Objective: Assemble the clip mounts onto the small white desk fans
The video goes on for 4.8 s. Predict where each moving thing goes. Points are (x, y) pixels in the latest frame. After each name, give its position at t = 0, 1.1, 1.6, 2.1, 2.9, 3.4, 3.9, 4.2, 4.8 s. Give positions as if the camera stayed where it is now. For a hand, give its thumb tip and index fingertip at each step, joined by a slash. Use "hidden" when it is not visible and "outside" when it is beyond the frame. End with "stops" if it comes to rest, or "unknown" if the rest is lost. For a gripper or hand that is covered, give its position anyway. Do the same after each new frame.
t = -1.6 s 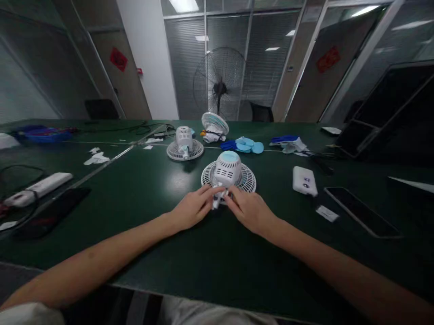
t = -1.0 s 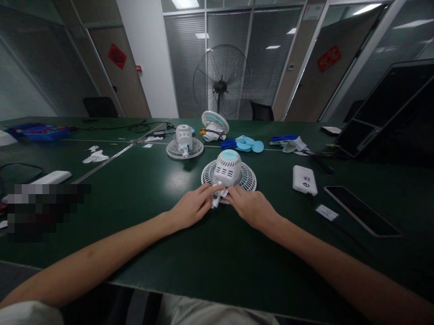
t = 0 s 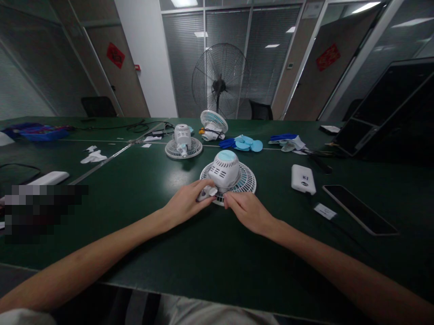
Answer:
white desk fan with blue cap: (226, 173) (141, 143) stops
white desk fan with open hole in motor housing: (183, 142) (183, 142) (185, 141) (184, 141) (183, 143) (203, 157) (240, 186) stops
white clip mount: (184, 151) (184, 151) hidden hidden (186, 162) (196, 182) (190, 183) stops
left hand: (212, 200)/(215, 187) (143, 154)/(136, 149) (188, 150)/(187, 145) (186, 150)/(184, 142) (183, 151)/(186, 149) (199, 173)/(202, 172) (225, 217)/(233, 214) (227, 223)/(235, 219) (215, 211)/(230, 213)
right hand: (224, 196)/(226, 211) (217, 211)/(220, 219) (217, 211)/(220, 217) (218, 211)/(221, 217) (218, 212)/(220, 217) (238, 175)/(234, 168) (229, 154)/(226, 148) (232, 156)/(228, 150) (245, 161)/(244, 158)

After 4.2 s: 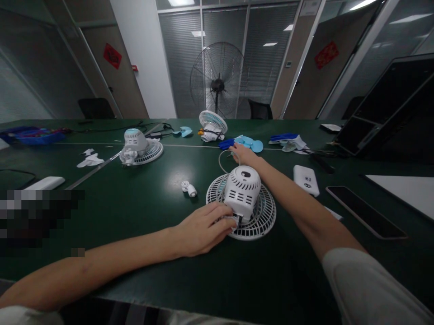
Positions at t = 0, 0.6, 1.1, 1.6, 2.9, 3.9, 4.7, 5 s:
white clip mount: (189, 189) (189, 189) (193, 191) (196, 200) (204, 225) (207, 219) (214, 227) (217, 232)
small light blue knob: hidden hidden (258, 235) (236, 234) (235, 226) (232, 218) (234, 224) (230, 229)
left hand: (227, 231)/(236, 226) (215, 219)/(230, 220) (194, 196)/(194, 185) (202, 206)/(201, 191) (204, 219)/(206, 207) (209, 210)/(212, 206) (212, 238)/(213, 214) (212, 236)/(214, 218)
right hand: (232, 157)/(228, 151) (245, 162)/(243, 160) (254, 236)/(247, 222) (235, 239)/(226, 228) (234, 230)/(225, 218) (237, 227)/(222, 218) (239, 228)/(224, 222) (234, 228)/(223, 215)

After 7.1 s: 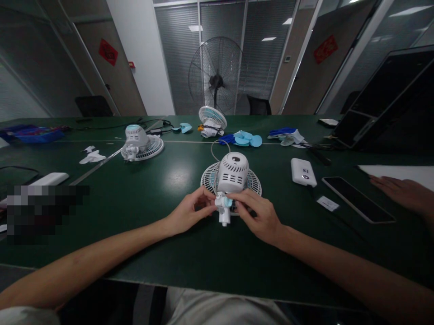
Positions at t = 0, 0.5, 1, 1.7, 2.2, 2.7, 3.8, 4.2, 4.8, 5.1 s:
white clip mount: (224, 209) (224, 210) (223, 210) (223, 210) (220, 208) (220, 207) (218, 199) stops
left hand: (216, 209)/(216, 202) (217, 209)/(216, 203) (218, 210)/(218, 199) (217, 209)/(219, 199) (216, 205)/(221, 203) (219, 219)/(221, 203) (216, 207)/(217, 206) (216, 206)/(218, 208) (215, 207)/(215, 212) (214, 204)/(214, 209)
right hand: (238, 206)/(228, 199) (239, 210)/(228, 202) (239, 209)/(228, 202) (241, 206)/(234, 208) (240, 205)/(233, 206) (241, 205)/(233, 204) (241, 205)/(232, 201) (239, 210)/(227, 202) (234, 209)/(233, 208) (235, 211)/(230, 206)

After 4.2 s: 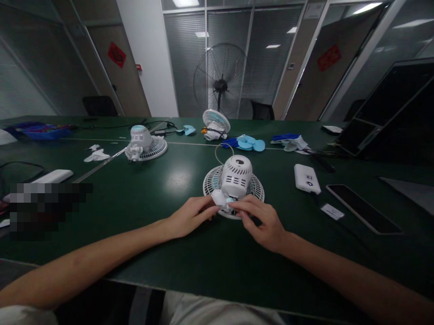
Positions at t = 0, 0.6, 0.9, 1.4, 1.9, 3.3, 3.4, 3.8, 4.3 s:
white clip mount: (220, 200) (220, 204) (220, 202) (222, 203) (221, 206) (221, 210) stops
right hand: (242, 215)/(230, 206) (237, 214)/(236, 213) (238, 216)/(233, 210) (238, 210)/(238, 210) (241, 214)/(233, 203) (238, 212)/(232, 207) (236, 211)/(235, 211) (235, 211)/(237, 217) (237, 213)/(234, 209)

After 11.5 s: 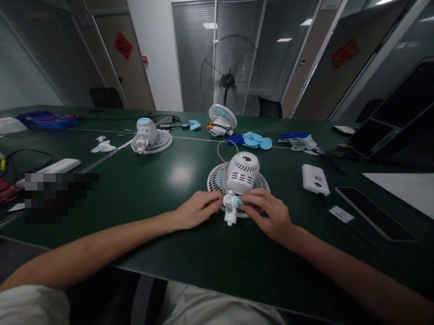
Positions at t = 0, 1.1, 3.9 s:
white desk fan with blue cap: (149, 135) (149, 134) (242, 174)
white desk fan with open hole in motor housing: (241, 179) (196, 133) (198, 134)
white clip mount: (231, 208) (188, 139) (193, 141)
left hand: (224, 203)/(223, 212) (152, 152)/(149, 143) (232, 202)/(237, 196)
right hand: (245, 209)/(239, 199) (194, 154)/(192, 138) unknown

